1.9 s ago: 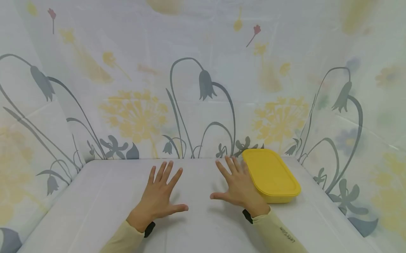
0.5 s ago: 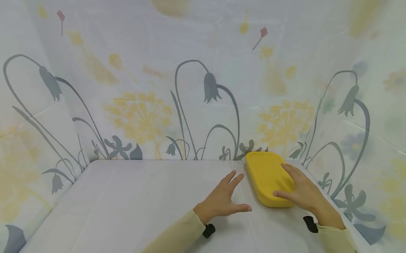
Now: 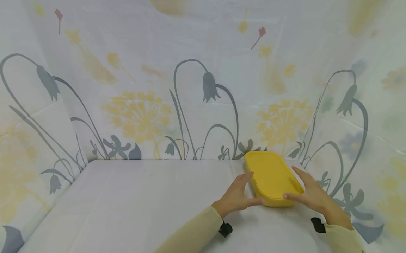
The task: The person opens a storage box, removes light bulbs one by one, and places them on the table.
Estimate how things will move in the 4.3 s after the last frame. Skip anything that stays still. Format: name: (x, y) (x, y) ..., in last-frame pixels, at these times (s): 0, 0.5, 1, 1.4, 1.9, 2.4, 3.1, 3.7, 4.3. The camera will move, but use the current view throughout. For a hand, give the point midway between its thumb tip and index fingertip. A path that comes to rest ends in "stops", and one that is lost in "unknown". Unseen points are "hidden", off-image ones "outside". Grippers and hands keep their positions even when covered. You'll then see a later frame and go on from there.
yellow storage box: (272, 186) (272, 186) (272, 186) (272, 186) (269, 185) (259, 185) (248, 184) (236, 184) (221, 184)
yellow box lid: (273, 175) (273, 176) (273, 176) (274, 176) (270, 175) (259, 175) (248, 174) (236, 174) (221, 174)
left hand: (260, 185) (263, 185) (262, 184) (262, 183) (257, 183) (247, 183) (236, 181) (223, 182) (209, 182)
right hand: (289, 178) (292, 183) (292, 185) (292, 185) (287, 184) (277, 183) (265, 183) (252, 183) (237, 183)

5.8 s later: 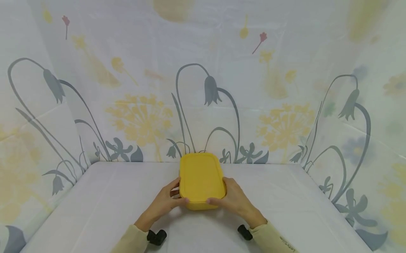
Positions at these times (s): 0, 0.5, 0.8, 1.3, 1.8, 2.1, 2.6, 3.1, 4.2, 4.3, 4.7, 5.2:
yellow box lid: (202, 178) (202, 178) (202, 178) (202, 177) (202, 175) (203, 174) (207, 172) (216, 171) (240, 170) (243, 170) (251, 170) (257, 171)
left hand: (187, 186) (188, 188) (189, 187) (189, 187) (189, 185) (189, 184) (193, 182) (202, 180) (230, 180) (232, 180) (241, 180) (248, 181)
right hand: (215, 188) (218, 187) (218, 187) (217, 187) (217, 186) (218, 184) (222, 181) (232, 181) (259, 181) (261, 181) (270, 181) (277, 182)

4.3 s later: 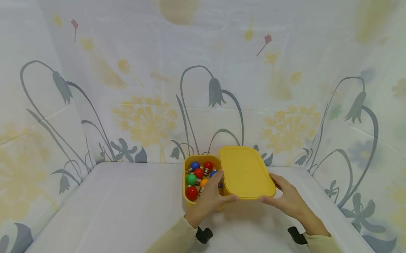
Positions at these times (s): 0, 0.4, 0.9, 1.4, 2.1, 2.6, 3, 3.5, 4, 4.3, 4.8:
yellow box lid: (247, 172) (254, 172) (261, 173) (265, 176) (264, 183) (263, 187) (263, 188) (262, 189) stops
left hand: (236, 182) (244, 182) (252, 183) (257, 186) (257, 192) (256, 195) stops
right hand: (265, 184) (274, 184) (282, 184) (286, 186) (284, 192) (282, 195) (280, 198) (280, 200) (280, 200) (281, 200) (280, 195)

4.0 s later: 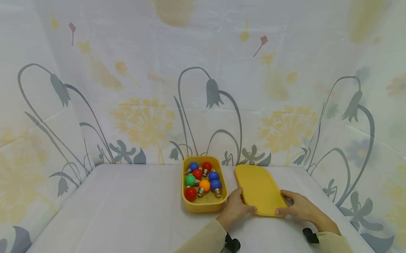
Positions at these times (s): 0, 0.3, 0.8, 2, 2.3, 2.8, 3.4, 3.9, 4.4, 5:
left hand: (250, 197) (251, 196) (253, 197) (230, 188) (222, 185) (211, 180) (209, 180) (210, 182) (210, 183) (210, 186)
right hand: (279, 200) (279, 199) (278, 195) (262, 190) (254, 189) (236, 187) (226, 187) (223, 189) stops

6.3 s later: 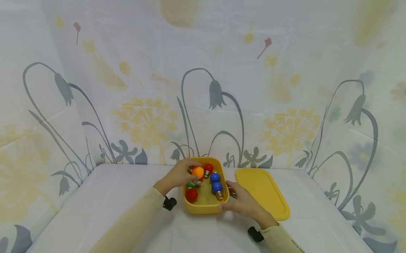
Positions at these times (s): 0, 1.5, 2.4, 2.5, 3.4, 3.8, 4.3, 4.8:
orange light bulb: (198, 174) (172, 178) (173, 180) stops
left hand: (202, 172) (177, 175) (176, 176) (175, 176) (183, 173) (197, 178) (209, 185) (215, 184)

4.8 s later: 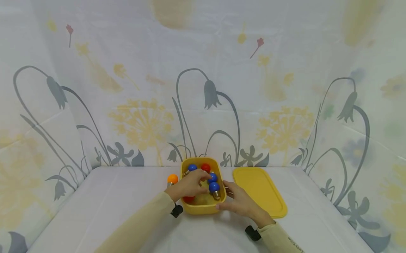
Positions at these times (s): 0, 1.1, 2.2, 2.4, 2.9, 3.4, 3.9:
blue light bulb: (214, 188) (214, 188) (214, 190) (214, 190) (211, 186) (202, 181) (184, 175)
left hand: (212, 184) (219, 188) (219, 187) (219, 187) (216, 183) (206, 179) (188, 173)

